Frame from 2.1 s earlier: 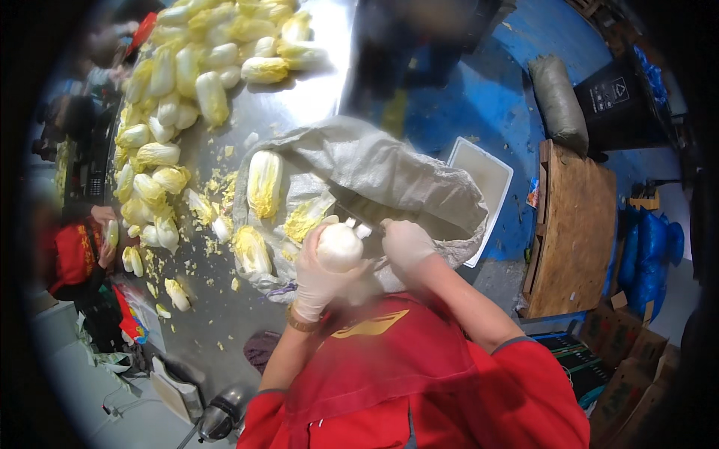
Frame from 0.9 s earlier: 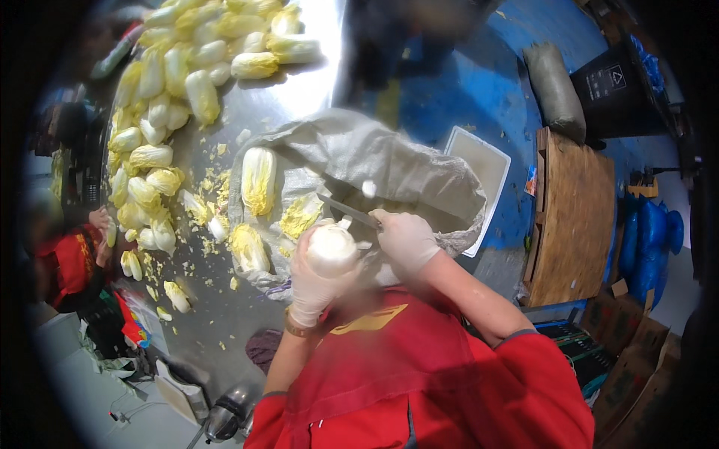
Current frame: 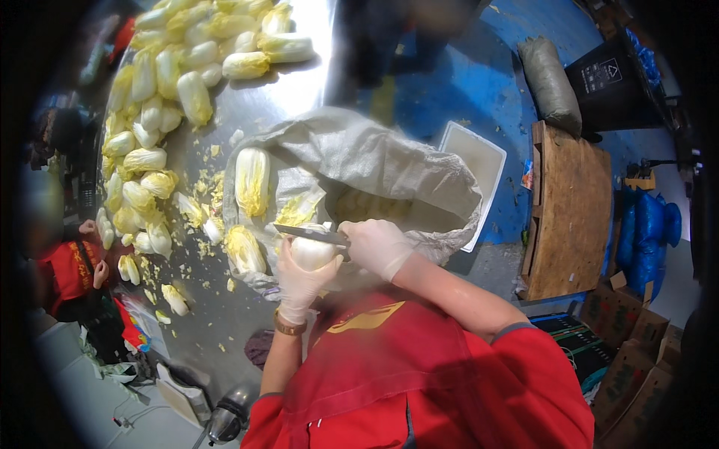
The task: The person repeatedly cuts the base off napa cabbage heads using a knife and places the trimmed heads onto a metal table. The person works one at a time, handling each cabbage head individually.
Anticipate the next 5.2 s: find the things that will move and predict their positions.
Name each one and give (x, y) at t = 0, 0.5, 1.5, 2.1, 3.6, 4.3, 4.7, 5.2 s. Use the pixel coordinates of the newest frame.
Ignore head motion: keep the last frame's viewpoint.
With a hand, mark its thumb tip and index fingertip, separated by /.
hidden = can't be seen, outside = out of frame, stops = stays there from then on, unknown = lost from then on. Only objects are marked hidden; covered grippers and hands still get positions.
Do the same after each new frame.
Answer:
pale yellow napa cabbage head: (313, 249) (306, 242) (314, 225) (315, 228) (336, 201) (324, 228) (329, 215) (300, 218)
kitchen knife: (318, 235) (346, 197) (327, 190) (335, 194) (378, 192) (350, 184) (367, 176) (367, 190)
left hand: (340, 257)/(303, 233) (339, 259)/(303, 221) (331, 234)/(302, 205) (307, 234)/(300, 204) (353, 224)/(308, 197) (322, 241)/(320, 207) (335, 223)/(301, 196) (299, 219)/(291, 204)
right hand: (349, 240)/(348, 240) (348, 233)/(342, 216) (325, 231)/(326, 200) (335, 233)/(331, 204) (360, 204)/(360, 186) (347, 229)/(348, 207) (351, 214)/(357, 200) (353, 209)/(360, 192)

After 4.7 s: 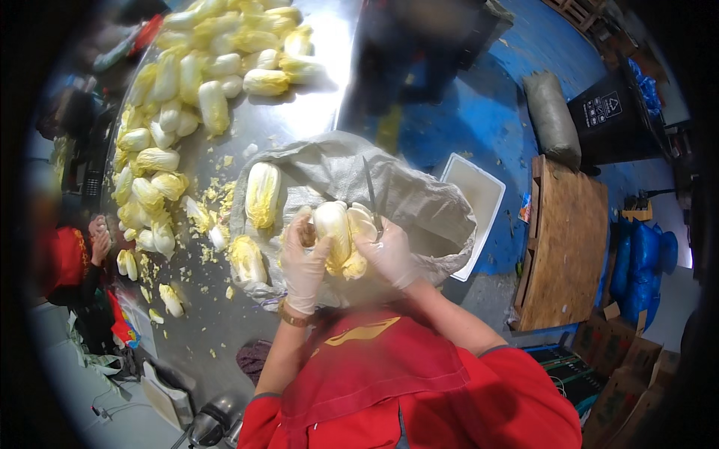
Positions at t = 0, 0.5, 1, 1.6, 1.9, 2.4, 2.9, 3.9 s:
pale yellow napa cabbage head: (334, 233) (305, 234) (319, 242) (319, 255) (313, 258) (314, 249) (317, 254) (303, 248)
kitchen knife: (372, 200) (371, 213) (326, 218) (318, 231) (333, 223) (328, 230) (319, 226) (351, 223)
left hand: (338, 242)/(308, 213) (304, 235)/(298, 220) (327, 247)/(312, 233) (324, 259)/(313, 236) (302, 258)/(311, 235) (302, 244)/(316, 229) (309, 250)/(323, 229) (300, 233)/(299, 216)
right hand: (354, 234)/(360, 222) (356, 230)/(364, 215) (334, 252)/(334, 224) (334, 264)/(334, 242) (344, 245)/(339, 226) (331, 252)/(333, 241) (332, 260)/(339, 245) (351, 247)/(355, 242)

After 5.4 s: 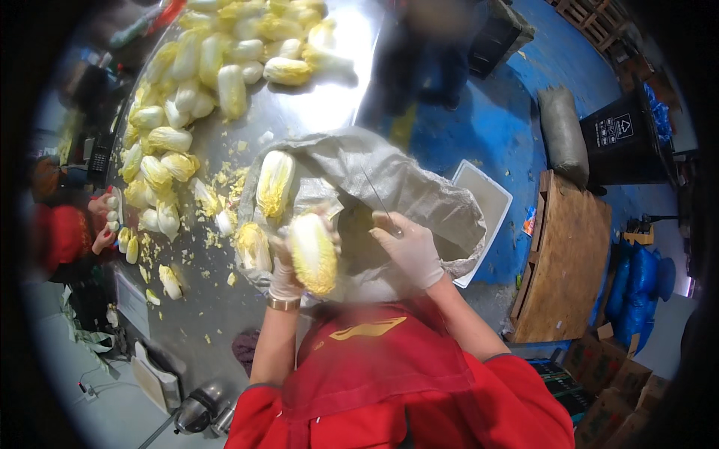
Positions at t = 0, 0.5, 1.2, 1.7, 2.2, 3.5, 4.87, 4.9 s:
pale yellow napa cabbage head: (312, 253) (336, 260) (345, 258) (345, 265) (331, 263) (331, 262) (324, 253) (325, 254)
kitchen knife: (382, 204) (357, 221) (336, 268) (337, 273) (364, 236) (329, 222) stops
left hand: (267, 245)/(321, 208) (342, 268)/(340, 229) (364, 270)/(345, 242) (366, 278)/(346, 252) (346, 273)/(337, 240) (324, 253)/(336, 244) (311, 244)/(329, 236) (311, 244)/(330, 237)
right hand: (372, 232)/(377, 212) (370, 251)/(371, 246) (372, 278)/(371, 268) (375, 282)/(372, 260) (361, 269)/(356, 246) (344, 263)/(347, 248) (336, 260)/(345, 249) (336, 261)/(345, 249)

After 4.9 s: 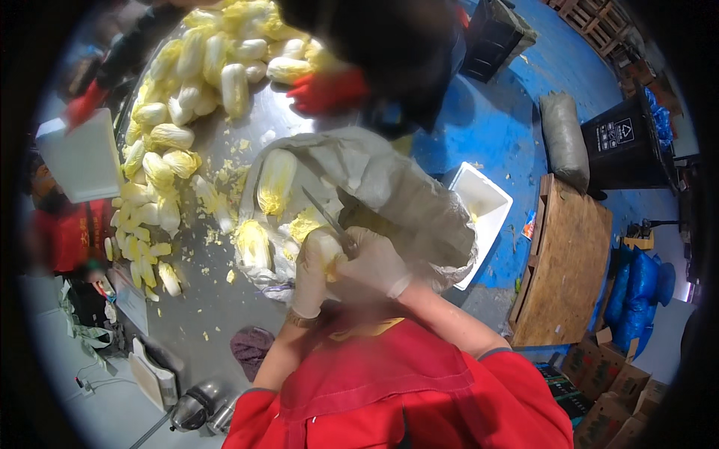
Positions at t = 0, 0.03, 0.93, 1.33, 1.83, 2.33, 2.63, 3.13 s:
pale yellow napa cabbage head: (325, 251) (325, 252) (323, 235) (312, 247) (320, 238) (300, 243) (286, 249) (210, 271)
kitchen knife: (327, 217) (327, 218) (344, 220) (368, 210) (320, 273) (378, 219) (357, 234) (363, 232)
left hand: (312, 242)/(330, 236) (312, 242)/(331, 236) (317, 230)/(327, 229) (275, 233)/(316, 220) (289, 227)/(315, 215) (273, 227)/(300, 208) (266, 227)/(280, 213) (189, 258)/(197, 256)
right hand: (336, 259)/(345, 248) (336, 260)/(345, 248) (341, 260)/(351, 252) (370, 238)/(375, 224) (346, 277)/(346, 262) (371, 254)/(374, 235) (361, 262)/(360, 250) (368, 260)/(366, 251)

